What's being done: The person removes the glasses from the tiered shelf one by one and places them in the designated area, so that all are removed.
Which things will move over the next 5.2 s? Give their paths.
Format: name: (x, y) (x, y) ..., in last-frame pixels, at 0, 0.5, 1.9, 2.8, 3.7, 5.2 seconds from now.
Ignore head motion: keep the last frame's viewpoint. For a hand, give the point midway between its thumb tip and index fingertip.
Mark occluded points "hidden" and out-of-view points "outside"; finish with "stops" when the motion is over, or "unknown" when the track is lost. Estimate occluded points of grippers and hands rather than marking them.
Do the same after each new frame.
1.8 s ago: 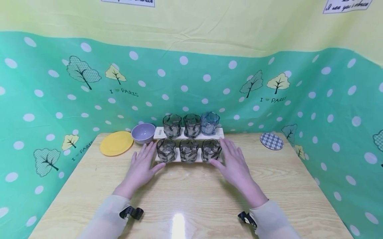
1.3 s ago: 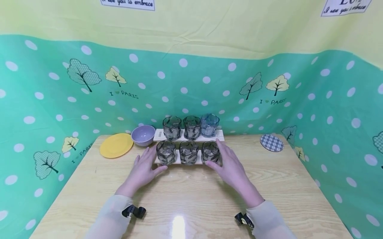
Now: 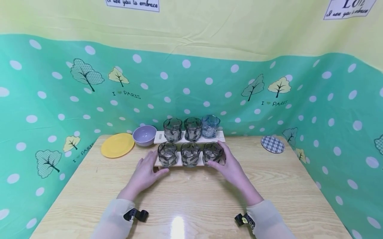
smoky gray glass: (212, 154) (213, 154) (215, 154) (240, 145) (237, 148) (235, 148)
right hand: (212, 151) (211, 152) (215, 152) (240, 143) (237, 145) (237, 145)

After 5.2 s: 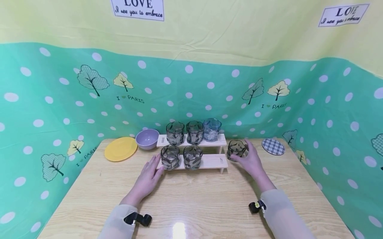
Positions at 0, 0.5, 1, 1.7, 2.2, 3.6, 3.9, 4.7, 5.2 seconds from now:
smoky gray glass: (193, 157) (193, 157) (193, 157) (193, 157) (193, 157) (194, 157) (195, 157) (206, 158) (222, 156)
right hand: (238, 147) (234, 143) (215, 147) (198, 154) (194, 156) (189, 155) (190, 155) (202, 157) (220, 154)

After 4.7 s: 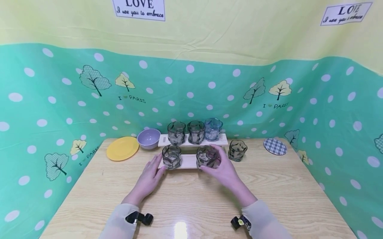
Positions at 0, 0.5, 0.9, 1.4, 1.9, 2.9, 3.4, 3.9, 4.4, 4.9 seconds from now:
smoky gray glass: (207, 157) (223, 155) (238, 150) (253, 145) (261, 146) (259, 154) (257, 153) stops
right hand: (203, 157) (221, 154) (236, 148) (251, 143) (261, 143) (260, 151) (258, 152) (257, 152) (258, 151) (258, 138)

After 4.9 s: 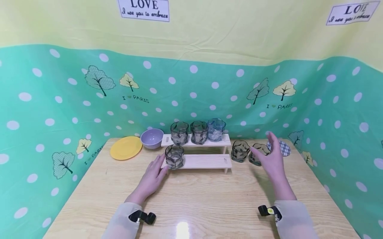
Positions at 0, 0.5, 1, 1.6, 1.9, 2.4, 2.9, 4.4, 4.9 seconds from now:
smoky gray glass: (175, 157) (175, 157) (175, 157) (175, 157) (175, 157) (175, 156) (175, 156) (181, 156) (201, 155)
right hand: (261, 139) (228, 141) (196, 152) (184, 154) (180, 155) (175, 156) (173, 156) (179, 154) (200, 153)

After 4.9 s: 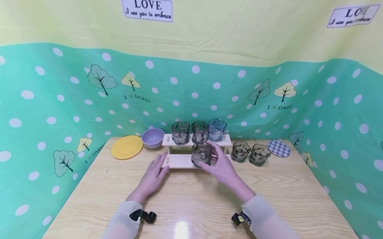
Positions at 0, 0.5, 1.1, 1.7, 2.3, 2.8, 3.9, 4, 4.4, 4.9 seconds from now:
smoky gray glass: (202, 155) (230, 154) (260, 154) (281, 155) (283, 158) (281, 159) stops
right hand: (201, 153) (230, 154) (262, 153) (284, 153) (287, 157) (284, 158) (283, 155) (283, 153) (274, 143) (252, 134)

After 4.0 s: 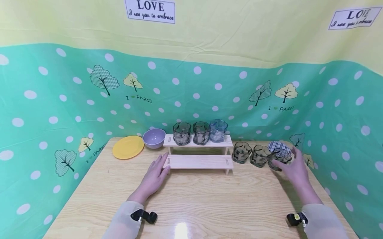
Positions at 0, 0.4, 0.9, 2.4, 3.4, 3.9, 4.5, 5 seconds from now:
blue glass: (218, 131) (218, 131) (218, 131) (219, 130) (219, 130) (223, 130) (233, 135) (241, 146)
right hand: (284, 154) (275, 144) (253, 135) (217, 126) (216, 127) (221, 126) (231, 131) (238, 141)

